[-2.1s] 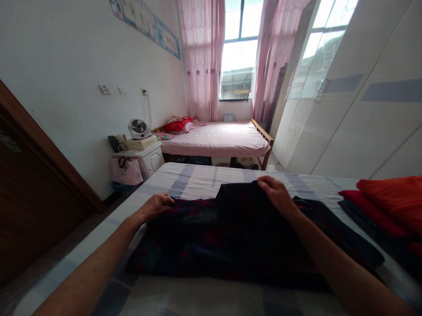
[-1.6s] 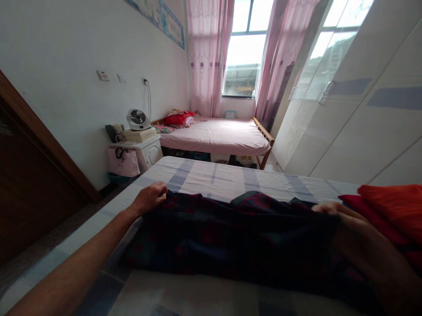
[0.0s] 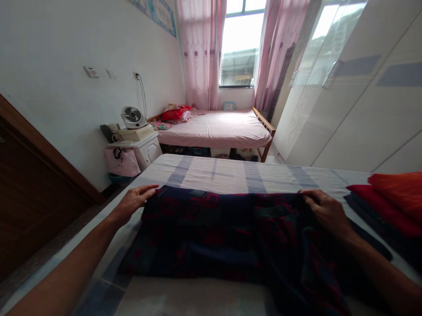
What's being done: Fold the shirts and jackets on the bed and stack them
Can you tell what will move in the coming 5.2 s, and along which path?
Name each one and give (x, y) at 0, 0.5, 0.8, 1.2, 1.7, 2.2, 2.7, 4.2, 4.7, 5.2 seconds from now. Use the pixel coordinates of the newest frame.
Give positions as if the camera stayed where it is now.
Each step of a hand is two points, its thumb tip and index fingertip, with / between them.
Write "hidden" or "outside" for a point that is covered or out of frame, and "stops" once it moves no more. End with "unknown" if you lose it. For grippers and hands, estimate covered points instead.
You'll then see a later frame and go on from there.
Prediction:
dark plaid shirt: (237, 237) (231, 238) (230, 237) (229, 231) (232, 232) (235, 229) (231, 234) (246, 235) (239, 235) (239, 234)
left hand: (157, 190)/(159, 185) (167, 196)/(169, 190) (163, 187)/(160, 190) (163, 187)/(161, 185) (174, 210)/(182, 198) (166, 199)/(175, 190) (157, 208)/(173, 201) (212, 211)/(205, 198) (192, 219)/(187, 219) (192, 205)/(193, 205)
right hand: (305, 197)/(300, 194) (307, 199)/(301, 195) (310, 195)/(303, 194) (309, 191)/(305, 190) (306, 193)/(307, 198) (305, 189)/(307, 179) (292, 199)/(292, 199) (307, 203)/(297, 197) (299, 199)/(294, 199) (292, 184)/(290, 188)

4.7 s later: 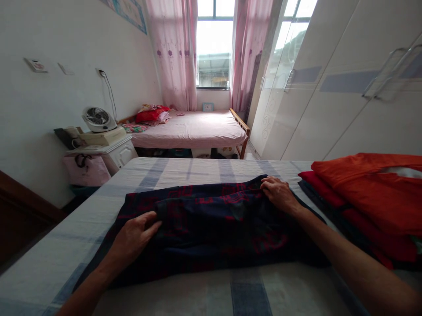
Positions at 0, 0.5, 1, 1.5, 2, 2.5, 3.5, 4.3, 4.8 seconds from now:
dark plaid shirt: (211, 228) (210, 227) (208, 226) (210, 227) (208, 226) (212, 226) (208, 228) (212, 229) (264, 219)
left hand: (161, 220)/(158, 221) (160, 206)/(163, 205) unknown
right hand: (263, 188)/(260, 189) (257, 176)/(256, 179) (255, 176)/(254, 177) (235, 203)/(232, 194) (239, 221)/(234, 210) (309, 213)/(313, 207) (253, 224)/(248, 205) (219, 213)/(217, 195) unknown

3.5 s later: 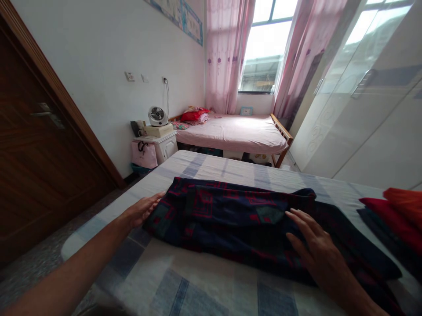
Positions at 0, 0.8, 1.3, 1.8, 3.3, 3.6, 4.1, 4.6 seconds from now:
dark plaid shirt: (241, 224) (244, 226) (311, 228) (309, 240) (245, 216) (248, 226) (247, 224) (245, 220)
right hand: (291, 235)/(287, 215) (253, 214)/(252, 197) unknown

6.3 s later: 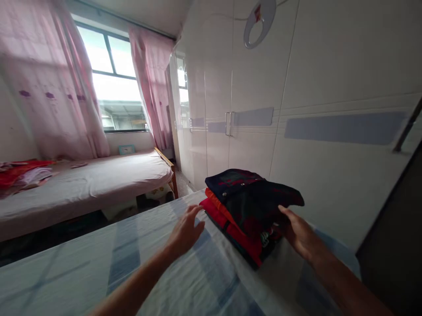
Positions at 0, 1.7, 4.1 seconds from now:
left hand: (200, 222)/(204, 208) outside unknown
right hand: (277, 208)/(277, 208) (238, 185)/(240, 181) (188, 251)/(186, 247)

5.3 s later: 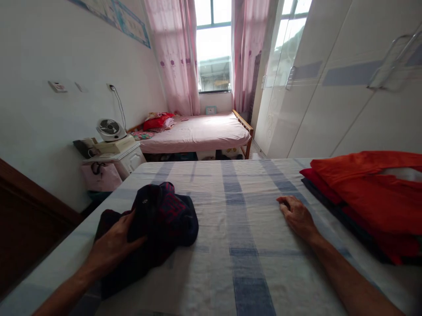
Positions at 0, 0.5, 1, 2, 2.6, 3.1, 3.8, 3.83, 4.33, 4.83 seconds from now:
dark plaid shirt: (150, 230) (158, 223) stops
orange shirt: (377, 186) (377, 186) (412, 188) (216, 218) (185, 190) (190, 227) (178, 193) (176, 184) (117, 213) (115, 211)
right hand: (282, 205)/(277, 202) (289, 200)/(280, 194) (345, 177)/(363, 178) (266, 200)/(264, 198) (266, 206)/(260, 204) (265, 206)/(260, 204) (266, 207)/(260, 205) (266, 207)/(260, 205) (266, 207)/(260, 205) (326, 183)/(321, 173)

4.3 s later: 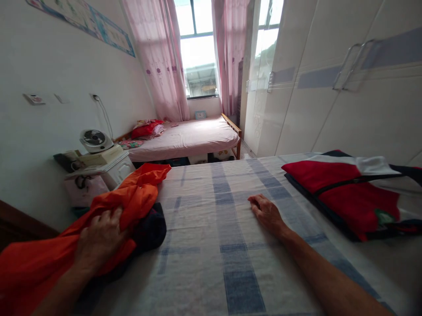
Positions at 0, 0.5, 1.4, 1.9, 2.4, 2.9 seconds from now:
red and white zip jacket: (346, 191) (346, 191) (347, 185) (211, 224) (226, 231) (227, 234)
left hand: (119, 217)/(113, 206) (189, 225)/(188, 205) (196, 229)/(197, 217) (181, 225)/(177, 206) (205, 236)/(207, 236) (196, 222)/(199, 223)
right hand: (252, 202)/(246, 201) (300, 174)/(295, 166) (286, 183)/(291, 185) (241, 173)/(243, 172) (272, 195)/(269, 191) (272, 196)/(267, 192)

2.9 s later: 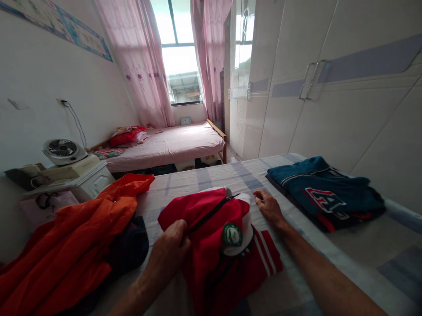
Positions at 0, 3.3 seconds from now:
red and white zip jacket: (214, 241) (74, 238)
left hand: (183, 232)/(186, 233) (183, 243)/(188, 235)

